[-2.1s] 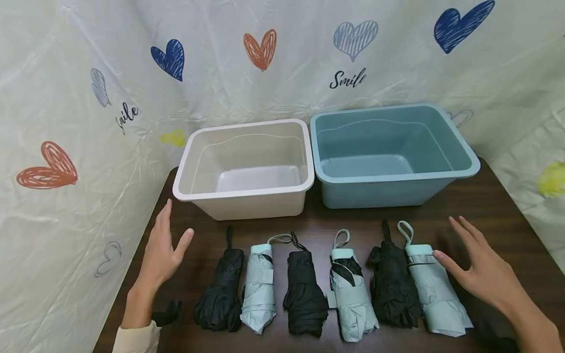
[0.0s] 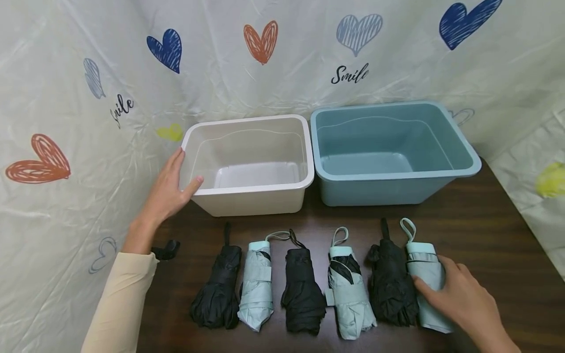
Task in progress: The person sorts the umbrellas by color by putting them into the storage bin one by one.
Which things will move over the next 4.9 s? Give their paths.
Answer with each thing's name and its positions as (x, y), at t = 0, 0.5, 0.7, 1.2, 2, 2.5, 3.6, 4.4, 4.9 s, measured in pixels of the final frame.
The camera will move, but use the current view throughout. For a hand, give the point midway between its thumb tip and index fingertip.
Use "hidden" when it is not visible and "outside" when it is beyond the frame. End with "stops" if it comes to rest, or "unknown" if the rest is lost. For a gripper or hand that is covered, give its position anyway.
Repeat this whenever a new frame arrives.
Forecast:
light blue folded umbrella: (431, 288) (437, 291) (440, 292) (441, 292) (465, 255) (478, 218) (431, 132) (398, 132) (374, 162)
right hand: (438, 269) (444, 274) (446, 276) (447, 274) (469, 233) (478, 197) (430, 123) (396, 133) (400, 134)

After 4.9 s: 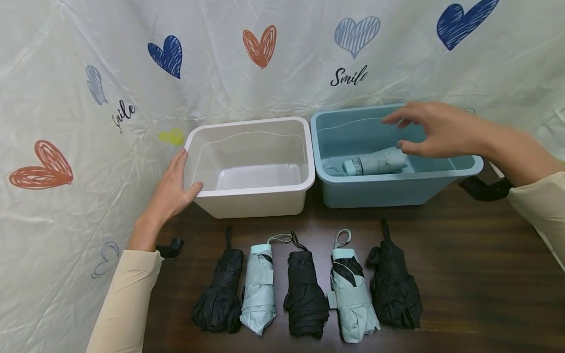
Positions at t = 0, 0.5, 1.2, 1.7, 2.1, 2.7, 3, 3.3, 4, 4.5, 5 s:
black folded umbrella: (395, 285) (395, 285) (395, 285) (395, 285) (395, 285) (392, 283) (389, 282) (391, 283) (398, 274) (396, 259) (390, 243)
right hand: (400, 134) (409, 153) (408, 182) (397, 222) (397, 249) (398, 265) (397, 264) (400, 266) (407, 255) (399, 240) (392, 225)

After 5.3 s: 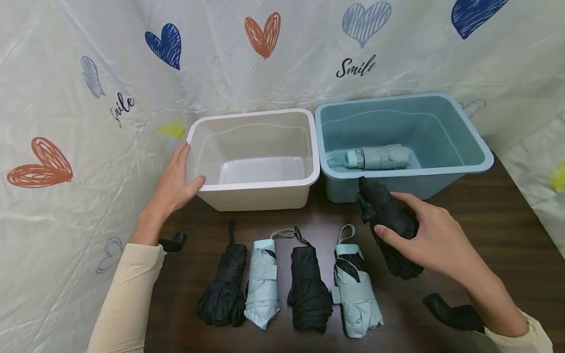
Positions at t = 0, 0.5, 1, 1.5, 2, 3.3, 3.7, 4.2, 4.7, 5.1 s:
black folded umbrella: (390, 227) (379, 194) (357, 158) (333, 143) (306, 137) (285, 179) stops
right hand: (393, 211) (381, 179) (355, 144) (330, 130) (304, 127) (296, 140) (323, 150) (342, 174) (368, 198) (376, 212)

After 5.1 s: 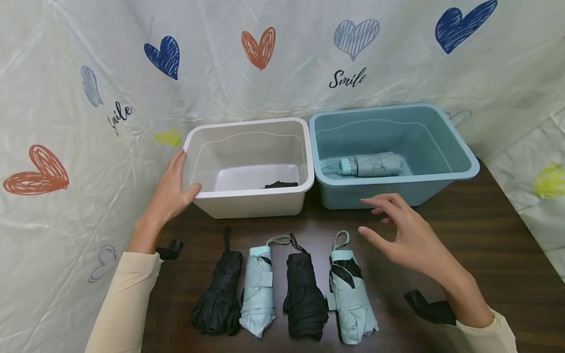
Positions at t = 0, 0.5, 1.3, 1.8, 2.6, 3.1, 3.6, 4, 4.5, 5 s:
light blue umbrella with black lining: (352, 297) (352, 297) (350, 297) (348, 298) (349, 300) (356, 299) (369, 289) (379, 273) (389, 242) (411, 200)
right hand: (368, 217) (366, 237) (353, 266) (350, 272) (353, 275) (359, 275) (372, 264) (378, 246) (393, 216) (410, 174)

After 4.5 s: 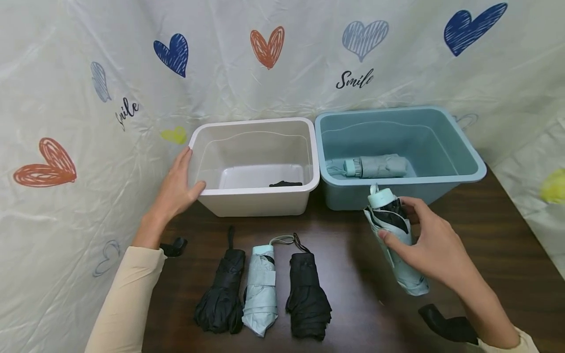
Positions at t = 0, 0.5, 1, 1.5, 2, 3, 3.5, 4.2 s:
light blue umbrella with black lining: (396, 242) (420, 200) (419, 167) (415, 141) (409, 141) (362, 175) stops
right hand: (399, 217) (418, 175) (415, 145) (407, 127) (400, 138) (404, 146) (421, 141) (441, 147)

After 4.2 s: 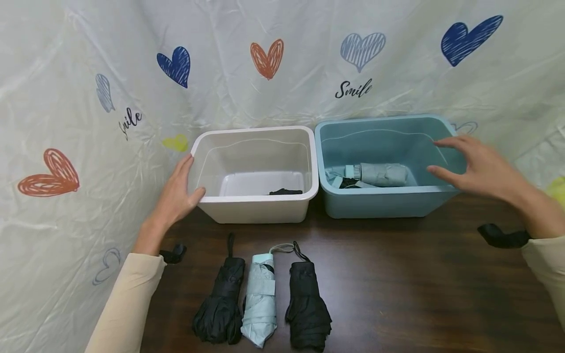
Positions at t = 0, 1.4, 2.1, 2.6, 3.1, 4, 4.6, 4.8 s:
left hand: (204, 171) (198, 168) (196, 224) (223, 261) (235, 275) (235, 284) (234, 278) (236, 275)
right hand: (440, 155) (459, 159) stops

